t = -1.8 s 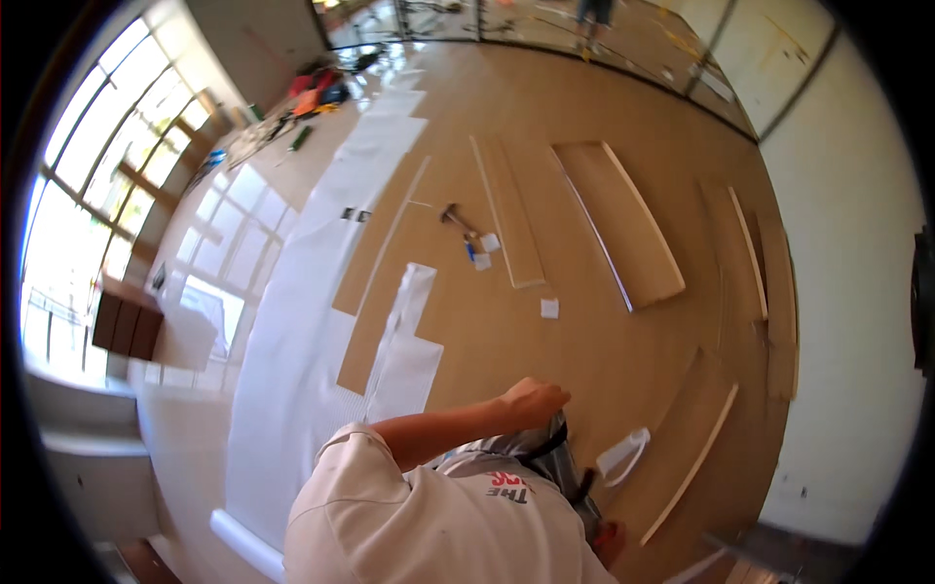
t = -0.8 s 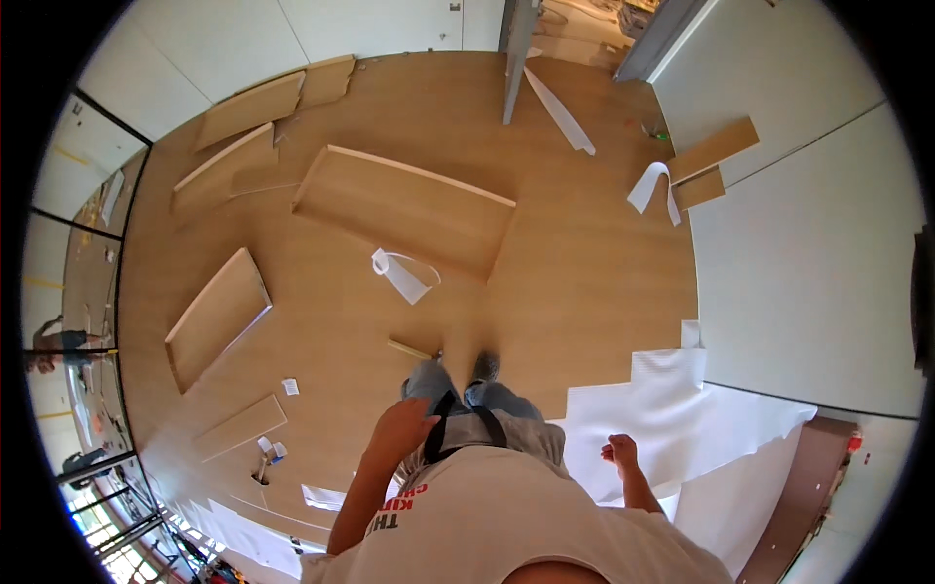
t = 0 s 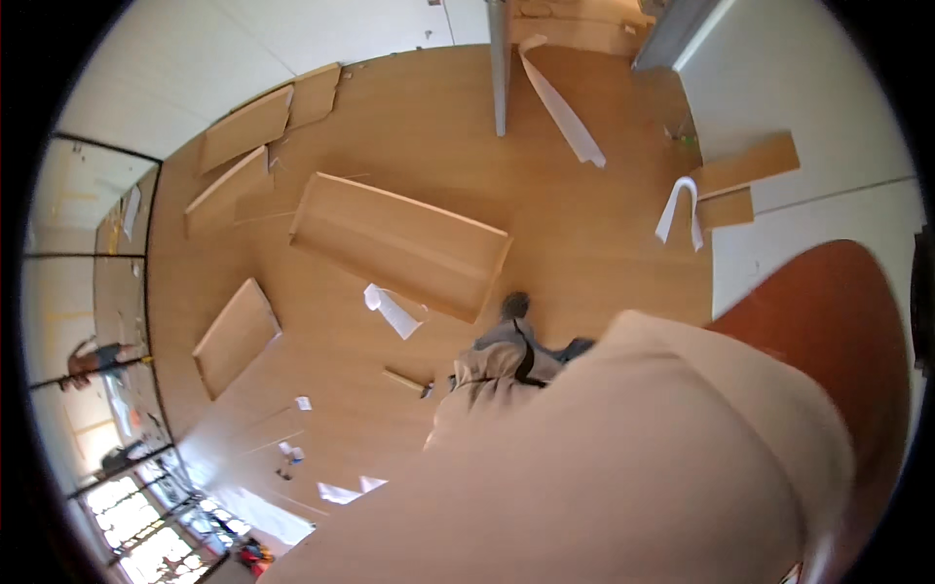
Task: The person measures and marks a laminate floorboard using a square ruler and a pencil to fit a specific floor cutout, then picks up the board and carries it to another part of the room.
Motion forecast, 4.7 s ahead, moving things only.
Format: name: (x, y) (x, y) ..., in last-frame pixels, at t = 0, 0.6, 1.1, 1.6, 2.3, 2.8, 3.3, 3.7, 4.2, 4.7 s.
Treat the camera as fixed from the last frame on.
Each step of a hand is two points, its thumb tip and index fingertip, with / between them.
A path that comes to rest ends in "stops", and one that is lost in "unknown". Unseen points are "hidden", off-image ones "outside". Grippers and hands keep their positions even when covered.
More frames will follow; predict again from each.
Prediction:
steel square ruler: (673, 133) (673, 133) (673, 133) (673, 133) (686, 137) (679, 138) (694, 138) (716, 137) (700, 153) (613, 285)
red pencil: hidden hidden (722, 244) (736, 94) (664, 147) (670, 157) (715, 155) (717, 153) (686, 144) (584, 121)
left hand: (544, 428)/(542, 422) (759, 307)/(760, 299) (546, 216)/(534, 215) (612, 203)/(590, 209) (678, 209)/(673, 222) (685, 224)/(677, 237) (708, 236)/(704, 240) (705, 180)/(697, 187) (699, 170)/(685, 181) (647, 277)/(639, 281)
right hand: (628, 457)/(625, 458) (694, 377)/(687, 382) (722, 231)/(720, 246) (734, 90)/(729, 90) (672, 148)/(672, 149) (673, 160)/(674, 155) (717, 157)/(714, 151) (721, 154)/(710, 145) (699, 150)/(687, 151) (589, 131)/(591, 133)

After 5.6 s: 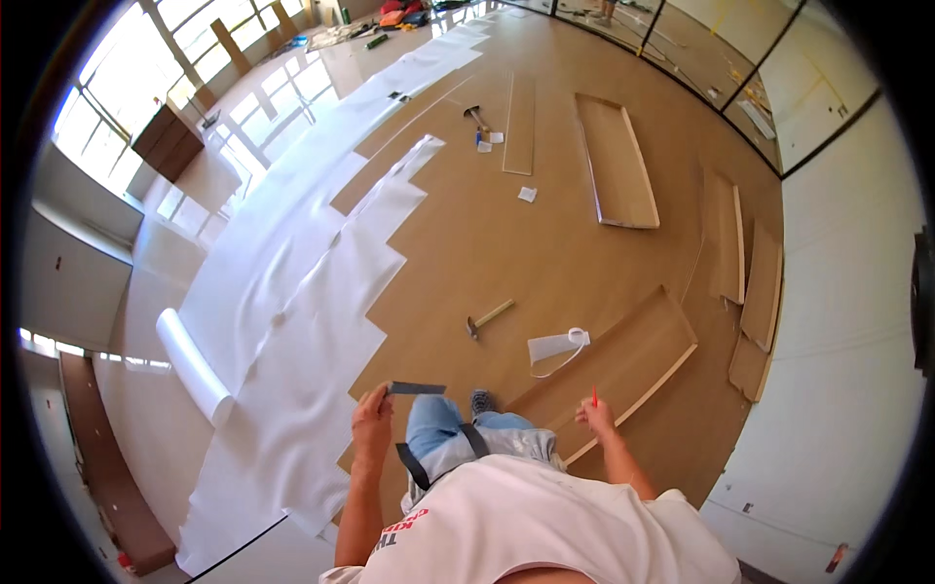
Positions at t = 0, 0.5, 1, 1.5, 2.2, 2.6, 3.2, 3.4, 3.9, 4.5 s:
steel square ruler: (415, 388) (410, 215) (445, 111) (464, 65) (433, 75) (429, 111) (422, 116) stops
red pencil: (595, 400) (580, 297) (567, 261) (510, 65) (449, 68) (436, 111) (438, 115) (438, 114) (419, 106) (411, 111)
left hand: (390, 400)/(388, 388) (372, 211)/(371, 211) (419, 102)/(415, 102) (439, 61)/(437, 62) (417, 73)/(413, 71) (415, 107)/(413, 104) (407, 114)/(405, 110) stops
right hand: (584, 401)/(581, 404) (572, 305)/(570, 308) (559, 260)/(559, 269) (505, 64)/(506, 69) (446, 69)/(448, 71) (440, 111)/(441, 111) (438, 115)/(439, 117) (438, 114)/(440, 116) (422, 105)/(417, 104) (415, 108)/(412, 108)

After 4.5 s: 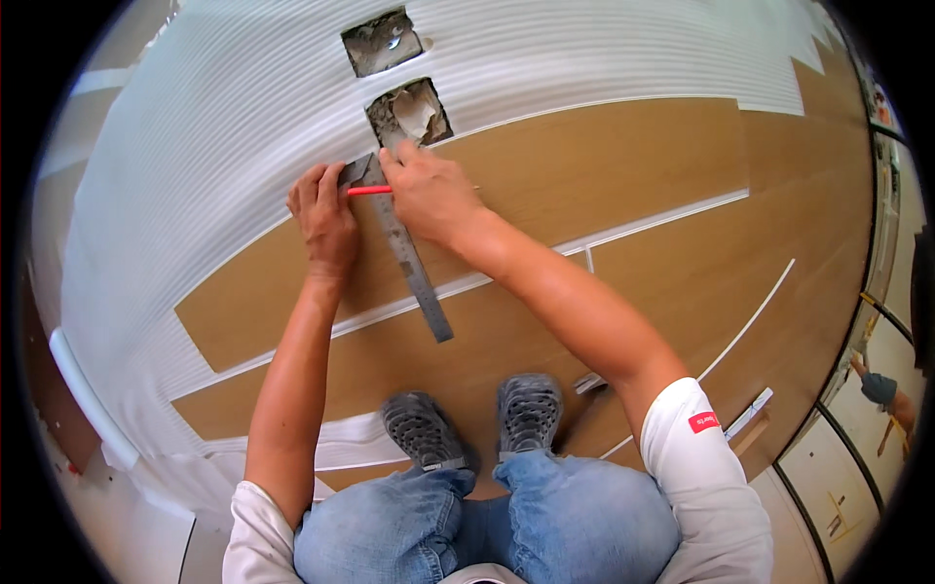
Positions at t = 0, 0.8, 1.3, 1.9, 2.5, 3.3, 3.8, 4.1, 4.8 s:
steel square ruler: (402, 242) (416, 234) (467, 254) (542, 327) stops
red pencil: (374, 190) (458, 251) (496, 291) (573, 307) (631, 233) (631, 221) (639, 206) stops
long laminate floorboard: (482, 190) (482, 190) (482, 190) (462, 184) (462, 177) (462, 143) (445, 176) (425, 181) (476, 161)
left hand: (342, 185)/(340, 161) (357, 172)/(355, 148) (236, 254)/(227, 239) (201, 307)/(215, 315) unknown
right hand: (399, 180)/(390, 155) (461, 260)/(455, 241) (499, 295)/(505, 270) (565, 311)/(574, 295) (620, 217)/(607, 225) (626, 194)/(611, 205) (623, 187)/(608, 195) stops

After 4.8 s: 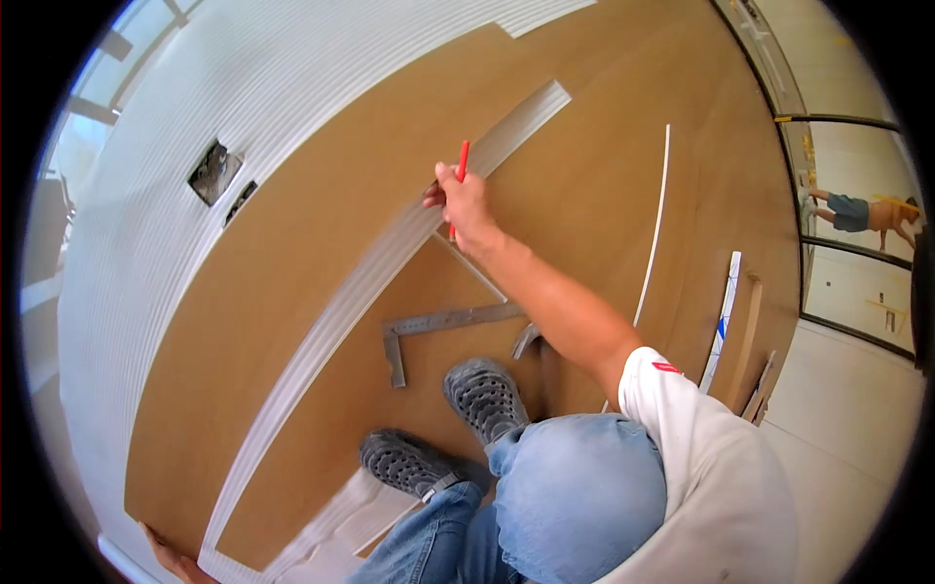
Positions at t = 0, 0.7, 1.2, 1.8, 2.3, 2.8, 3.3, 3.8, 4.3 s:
red pencil: (460, 175) (449, 170) (444, 165) (442, 160) (435, 150) (430, 143) (432, 147) (323, 337) (350, 277)
long laminate floorboard: (314, 219) (294, 214) (288, 205) (289, 209) (293, 213) (270, 252) (278, 247) (266, 259) (266, 259)
left hand: (139, 522)/(143, 508) (129, 512)/(134, 497) (123, 505)/(128, 490) (124, 510)/(130, 494) (133, 499)/(142, 488) (143, 478)/(151, 471) (160, 449)/(167, 446) (286, 337)/(287, 313) (303, 324)/(307, 299)
right hand: (441, 162)/(435, 178) (431, 155)/(424, 173) (425, 151)/(420, 167) (418, 149)/(414, 165) (418, 151)/(416, 166) (417, 152)/(425, 174) (419, 155)/(429, 172) (336, 318)/(314, 300) (363, 267)/(351, 260)

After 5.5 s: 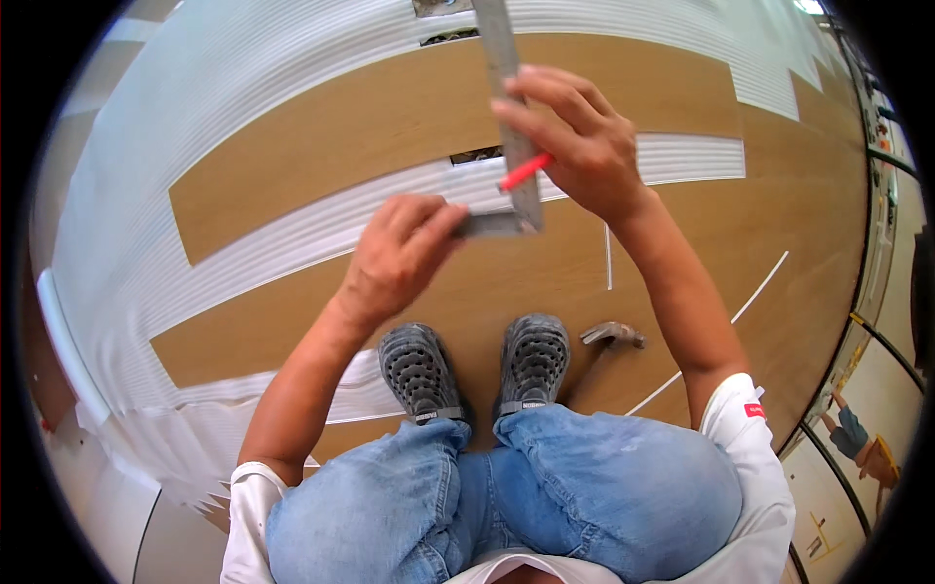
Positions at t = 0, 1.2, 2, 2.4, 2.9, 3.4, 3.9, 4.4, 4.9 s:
steel square ruler: (511, 124) (418, 116) (410, 105) (411, 105) (416, 93) (418, 94) (422, 87) (470, 88) (471, 88)
red pencil: (526, 171) (461, 196) (433, 191) (436, 192) (479, 124) (470, 154) (561, 156) (542, 194) (536, 190)
left hand: (448, 237)/(459, 205) (404, 184)/(430, 136) (400, 183)/(428, 137) (403, 184)/(427, 137) (410, 185)/(433, 137) (410, 188)/(433, 138) (422, 180)/(444, 133) (463, 168)/(490, 124) (466, 169)/(491, 125)
right hand: (533, 130)/(511, 115) (482, 194)/(470, 166) (452, 198)/(447, 177) (456, 198)/(449, 176) (459, 116)/(458, 115) (454, 142)/(453, 134) (548, 141)/(543, 135) (529, 184)/(530, 167) (524, 180)/(526, 166)

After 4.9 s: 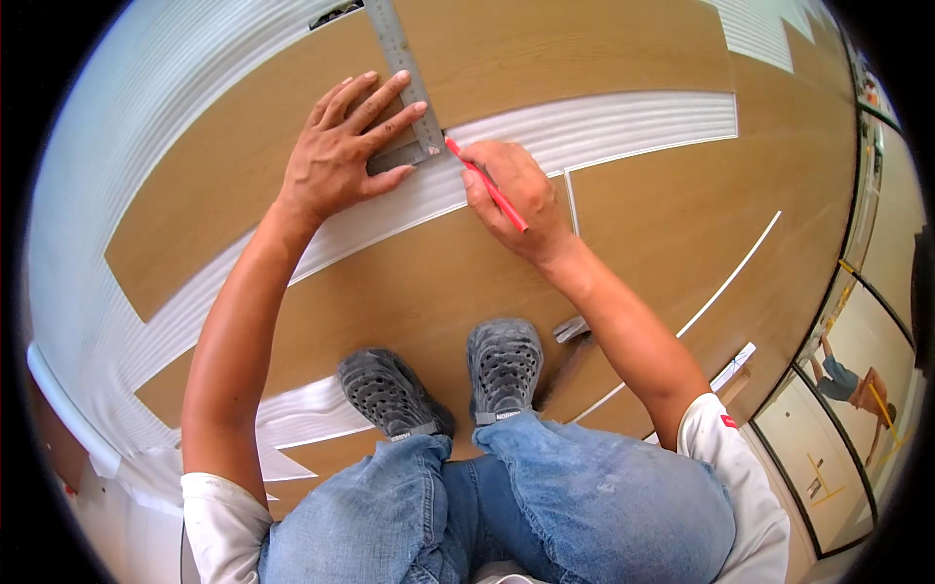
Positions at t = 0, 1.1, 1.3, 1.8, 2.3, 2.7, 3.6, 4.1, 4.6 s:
steel square ruler: (399, 58) (403, 56) (399, 55) (401, 55) (397, 43) (398, 43) (393, 120) (507, 178) (466, 241)
red pencil: (488, 185) (494, 172) (491, 168) (498, 166) (476, 103) (461, 83) (544, 204) (530, 260) (488, 310)
left hand: (401, 162)/(425, 105) (405, 162)/(428, 104) (401, 164)/(423, 106) (402, 164)/(425, 104) (404, 163)/(426, 107) (406, 163)/(428, 106) (417, 255)/(410, 235) (224, 236)/(217, 227) (293, 224)/(293, 205)
right hand: (472, 174)/(472, 155) (477, 162)/(475, 148) (474, 157)/(472, 146) (482, 153)/(477, 147) (462, 90)/(457, 80) (447, 70)/(443, 60) (519, 186)/(505, 181) (515, 260)/(532, 224) (481, 309)/(494, 254)

